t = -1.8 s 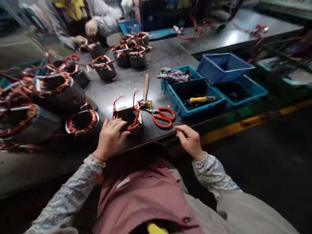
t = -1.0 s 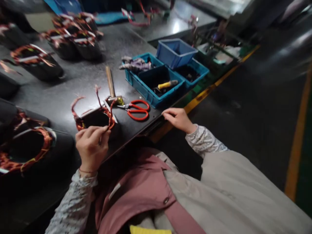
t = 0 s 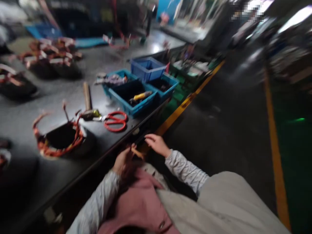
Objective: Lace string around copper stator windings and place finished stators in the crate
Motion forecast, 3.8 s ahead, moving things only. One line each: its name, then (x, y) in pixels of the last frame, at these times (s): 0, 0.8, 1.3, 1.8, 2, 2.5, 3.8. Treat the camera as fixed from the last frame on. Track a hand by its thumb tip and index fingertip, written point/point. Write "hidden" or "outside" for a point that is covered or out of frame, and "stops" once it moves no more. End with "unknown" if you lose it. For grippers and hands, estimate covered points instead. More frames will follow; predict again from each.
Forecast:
thin tan lacing string: hidden (146, 154) hidden hidden hidden (85, 162) (88, 150)
right hand: (147, 142)/(143, 140) (152, 150)/(150, 155) unknown

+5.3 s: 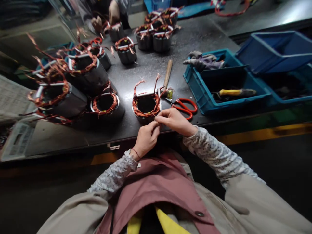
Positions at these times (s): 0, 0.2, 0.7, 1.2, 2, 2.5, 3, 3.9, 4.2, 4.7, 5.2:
thin tan lacing string: (156, 120) (153, 122) (154, 120) (157, 116) (159, 115) (161, 115) (161, 116) (159, 120) (161, 121) (163, 127) (157, 119)
left hand: (158, 127)/(162, 128) (155, 132)/(159, 131) (151, 122)/(154, 122) (155, 114)/(157, 115) (158, 115)/(157, 118) (158, 116)/(159, 119) (159, 116)/(160, 115) (157, 119)/(161, 122) (157, 112)/(160, 114) (160, 120)/(165, 122) (154, 115)/(153, 109)
right hand: (156, 118)/(159, 124) (155, 116)/(157, 119) (152, 117)/(155, 119) (159, 118)/(157, 119) (160, 117)/(158, 118) (163, 117)/(161, 117) (164, 118)/(161, 118) (162, 121)/(157, 119) (166, 121)/(165, 129) (165, 129)/(164, 133) (175, 130)/(169, 139)

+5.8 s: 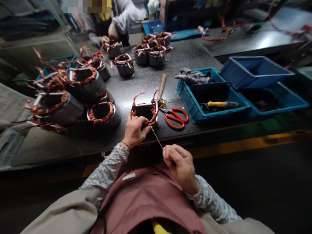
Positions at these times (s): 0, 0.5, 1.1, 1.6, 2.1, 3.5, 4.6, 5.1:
thin tan lacing string: (157, 138) (155, 141) (152, 145) (149, 145) (149, 145) (156, 137) hidden (185, 164)
left hand: (150, 128)/(149, 125) (150, 129)/(149, 126) (142, 129)/(145, 123) (143, 120)/(148, 119) (148, 122)/(152, 124) (162, 155)/(163, 160) (151, 129)/(150, 124) (152, 126)/(151, 122)

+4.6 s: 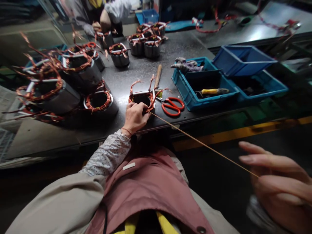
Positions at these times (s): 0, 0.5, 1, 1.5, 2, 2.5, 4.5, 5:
copper-wound stator: (142, 103) (142, 102) (144, 103) (145, 102) (146, 102) (150, 99) (148, 106) (151, 105)
thin tan lacing string: hidden (183, 140) (168, 135) (154, 131) (154, 138) (158, 107) (171, 150) (160, 127)
left hand: (149, 114)/(148, 110) (150, 111)/(149, 107) (146, 114)/(144, 110) (140, 103)/(145, 103) (145, 106)/(146, 109) (153, 97)/(151, 104) (149, 118)/(148, 113) (144, 109)/(149, 108)

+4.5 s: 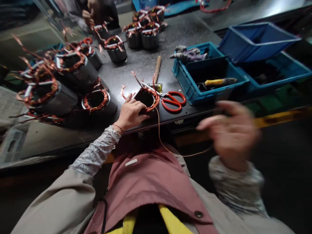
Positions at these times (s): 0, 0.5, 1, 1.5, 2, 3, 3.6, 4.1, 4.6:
thin tan lacing string: (168, 150) (158, 124) (157, 122) (154, 114) (155, 122) (167, 135) (166, 130) (166, 128) (157, 122)
left hand: (147, 115)/(145, 110) (141, 106)/(146, 104) (140, 102)/(147, 103) (145, 97)/(145, 101) (160, 112)/(158, 117) (151, 114)/(151, 107) (146, 113)/(146, 107) (148, 115)/(149, 110) (143, 108)/(148, 106)
right hand: (193, 122)/(196, 104) (168, 123)/(167, 130) (161, 121)/(159, 128) (153, 119)/(152, 128) (152, 140)/(148, 142) unknown

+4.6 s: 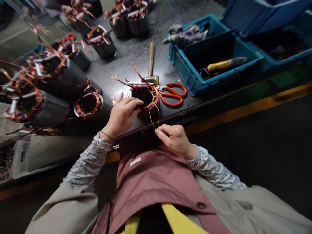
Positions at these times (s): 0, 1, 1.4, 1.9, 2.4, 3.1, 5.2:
thin tan lacing string: (156, 122) (158, 119) (156, 120) (157, 120) (155, 114) (150, 108) (166, 129)
left hand: (139, 108)/(144, 105) (137, 102)/(144, 100) (139, 102)/(146, 101) (139, 102)/(146, 100) (143, 105)/(150, 104) (139, 96)/(141, 102) (142, 114)/(144, 110)
right hand: (157, 131)/(159, 139) (159, 128)/(162, 137) (158, 128)/(160, 136) (158, 129)/(160, 136) (153, 116)/(154, 124) (162, 119)/(157, 108) (196, 139)/(191, 121)

